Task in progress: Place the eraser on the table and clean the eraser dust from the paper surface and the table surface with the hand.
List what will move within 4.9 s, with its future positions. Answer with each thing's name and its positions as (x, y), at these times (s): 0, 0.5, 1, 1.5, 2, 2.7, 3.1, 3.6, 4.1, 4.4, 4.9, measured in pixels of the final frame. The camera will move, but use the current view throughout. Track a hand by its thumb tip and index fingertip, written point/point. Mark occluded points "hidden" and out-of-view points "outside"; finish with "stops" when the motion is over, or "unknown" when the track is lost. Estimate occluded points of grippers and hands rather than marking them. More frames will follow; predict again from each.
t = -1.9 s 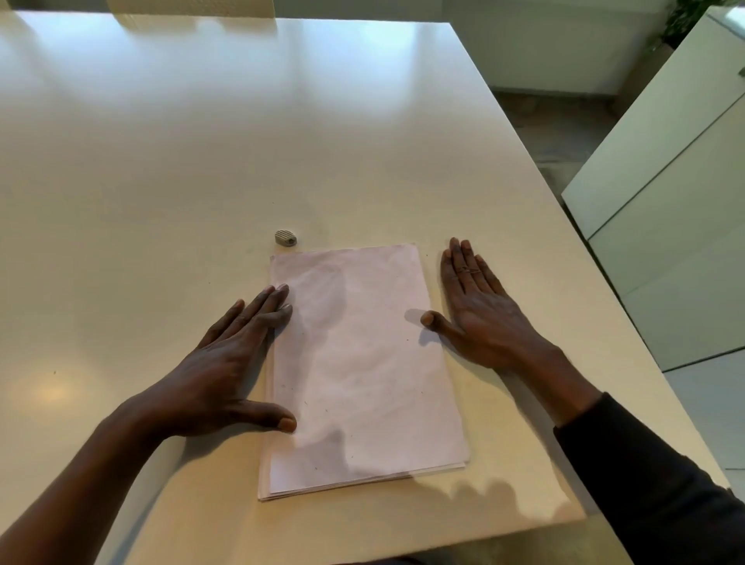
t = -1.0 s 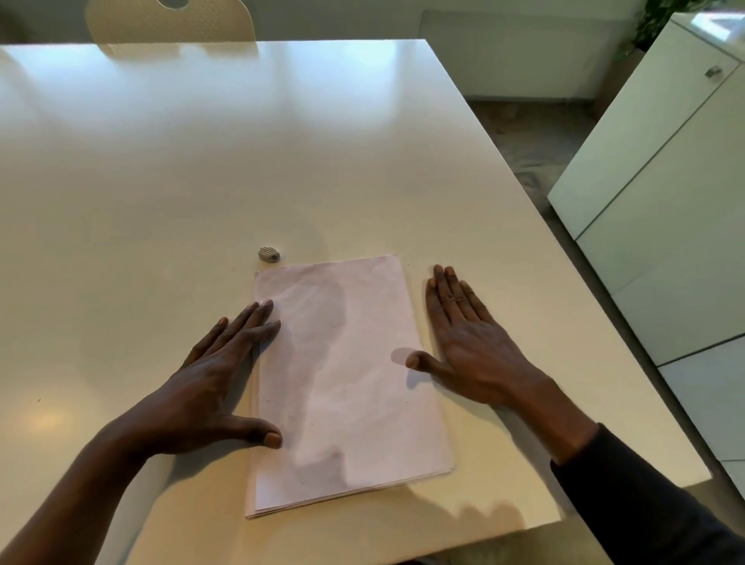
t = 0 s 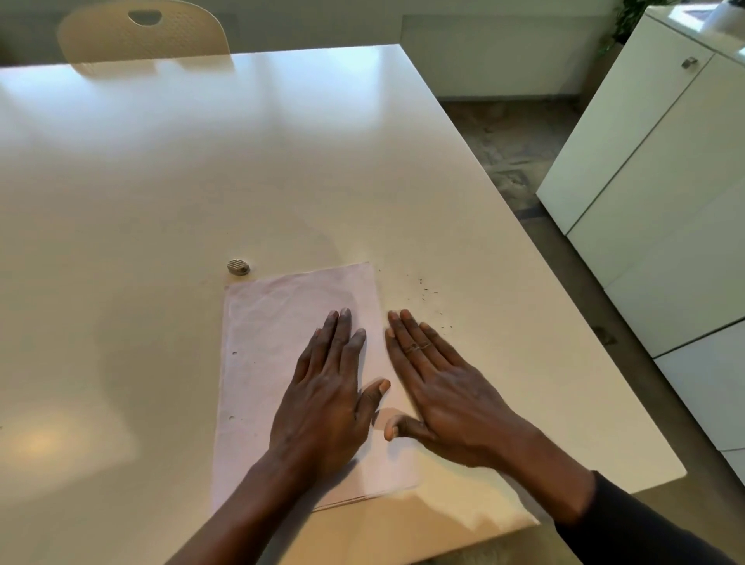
dark eraser dust: (431, 297) (431, 290) (448, 285) (466, 280) (483, 275) stops
right hand: (380, 422)/(394, 329) (375, 375)/(387, 295) (396, 306)/(434, 255) (382, 297)/(417, 253) (397, 388)/(407, 306) (415, 411)/(417, 317) (429, 341)/(446, 264) (422, 328)/(434, 261) (367, 331)/(378, 266) (400, 293)/(428, 245) (356, 319)/(376, 262)

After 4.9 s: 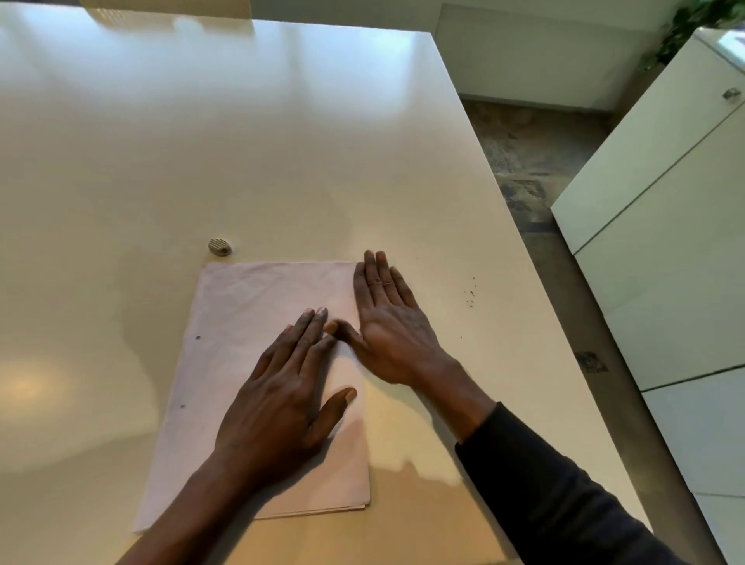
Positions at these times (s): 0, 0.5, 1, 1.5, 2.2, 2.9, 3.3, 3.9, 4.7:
right hand: (331, 321)/(364, 262) (401, 293)/(456, 255) (423, 327)/(448, 268) (387, 377)/(412, 293) (355, 325)/(379, 260) (388, 308)/(426, 254) (410, 300)/(450, 254) (398, 319)/(432, 262) (409, 358)/(443, 288)

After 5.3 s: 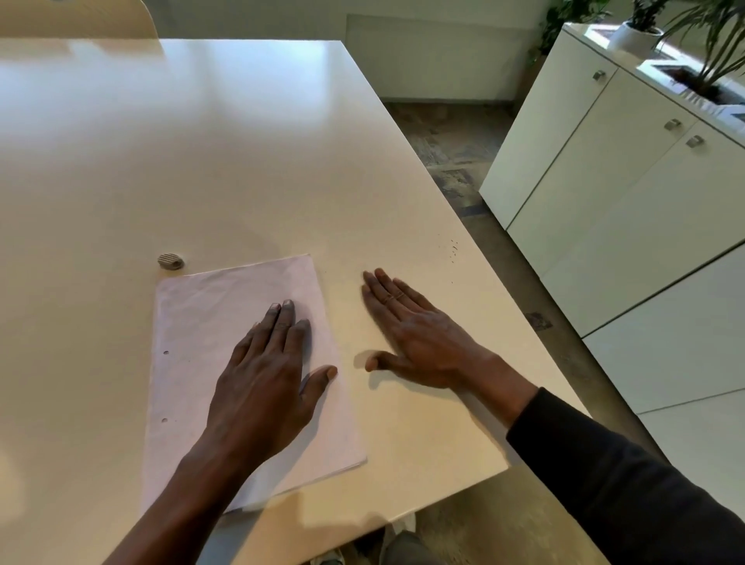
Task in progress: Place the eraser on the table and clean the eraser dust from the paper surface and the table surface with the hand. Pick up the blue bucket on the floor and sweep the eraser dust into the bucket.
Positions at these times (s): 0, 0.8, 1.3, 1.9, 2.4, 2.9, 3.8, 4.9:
left hand: (332, 361)/(303, 310) (389, 348)/(363, 314) (429, 356)/(399, 309) (434, 354)/(400, 306) (440, 351)/(402, 302) (445, 343)/(404, 306) (642, 347)/(612, 350) (535, 433)/(531, 442)
right hand: (363, 359)/(369, 283) (418, 329)/(425, 263) (458, 310)/(459, 247) (439, 303)/(436, 241) (440, 285)/(440, 230) (443, 271)/(453, 225) (622, 338)/(622, 333) (549, 423)/(549, 424)

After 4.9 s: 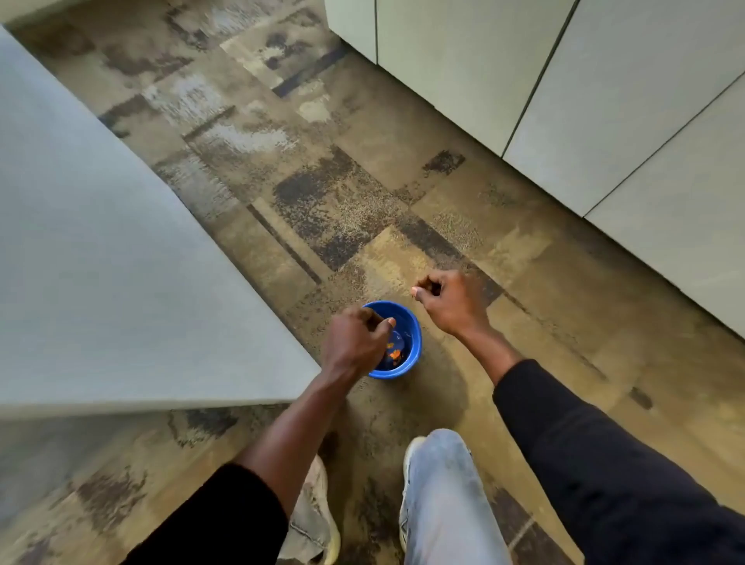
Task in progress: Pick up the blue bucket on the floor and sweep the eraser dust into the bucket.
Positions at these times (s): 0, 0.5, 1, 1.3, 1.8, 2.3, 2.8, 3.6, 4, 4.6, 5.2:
blue plastic bucket: (388, 339) (388, 339) (388, 339) (382, 342) (388, 334) (401, 307) (405, 222) hidden hidden outside outside
left hand: (388, 317)/(385, 332) (385, 334)/(379, 342) (371, 343)/(336, 341) (366, 344)/(349, 346) (365, 343)/(349, 339) (362, 322)/(343, 320) (353, 280)/(326, 273) outside outside outside outside
right hand: (413, 290)/(416, 292) (415, 308)/(415, 307) (415, 334)/(420, 315) (415, 337)/(418, 319) (425, 331)/(431, 309) (448, 312)/(459, 283) (478, 271)/(489, 243) (491, 69)/(507, 19) outside outside outside

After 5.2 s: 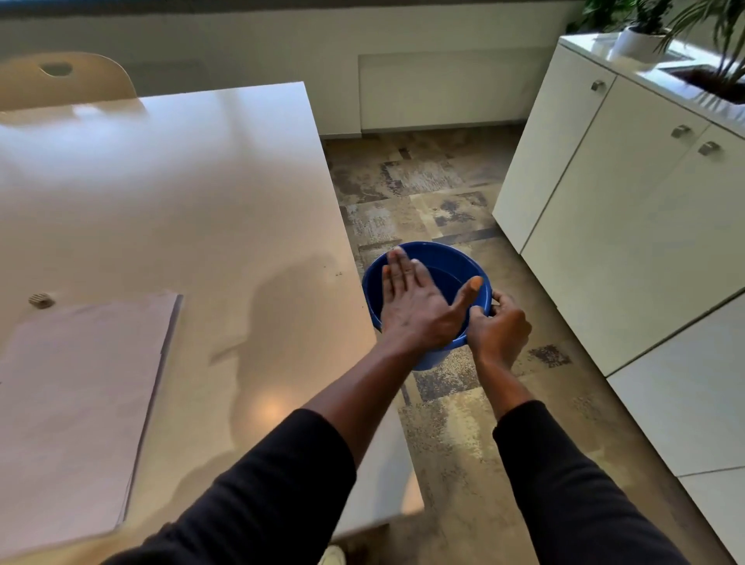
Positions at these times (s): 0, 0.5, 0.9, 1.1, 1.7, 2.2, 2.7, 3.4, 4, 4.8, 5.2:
blue plastic bucket: (427, 299) (426, 300) (427, 300) (428, 301) (429, 298) (429, 301) (457, 331) (555, 421) (530, 478) (475, 489) (463, 490)
left hand: (475, 279)/(408, 256) (388, 278)/(304, 262) (469, 284)/(406, 253) (397, 267)/(322, 252) (462, 299)/(401, 262) (462, 306)/(398, 278) (463, 327)/(410, 300) (494, 399)/(470, 373) (468, 468)/(470, 445) (440, 485)/(436, 467) (432, 488)/(428, 473)
right hand: (474, 306)/(482, 294) (479, 305)/(490, 289) (479, 307)/(488, 294) (480, 307)/(491, 290) (479, 309)/(492, 295) (479, 313)/(493, 297) (513, 340)/(523, 321) (620, 438)/(643, 416) (582, 500)/(601, 484) (506, 505)/(519, 490) (491, 504)/(502, 487)

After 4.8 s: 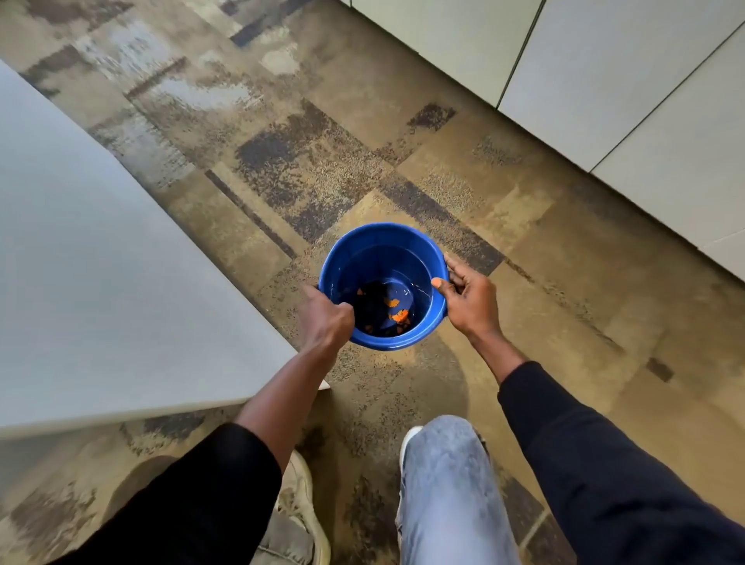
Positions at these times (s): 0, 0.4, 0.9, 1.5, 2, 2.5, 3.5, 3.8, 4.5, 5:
blue plastic bucket: (383, 285) (380, 302) (374, 308) (373, 305) (367, 301) (367, 301) (367, 301) (367, 301) hidden hidden
left hand: (338, 312)/(324, 294) (343, 324)/(332, 311) (346, 335)/(335, 319) (348, 327)/(317, 319) (376, 325)/(359, 336) (417, 279)/(386, 305) unknown
right hand: (433, 283)/(443, 254) (421, 298)/(427, 272) (411, 305)/(416, 280) (403, 306)/(415, 275) (422, 281)/(431, 272) (420, 205)/(426, 195) unknown

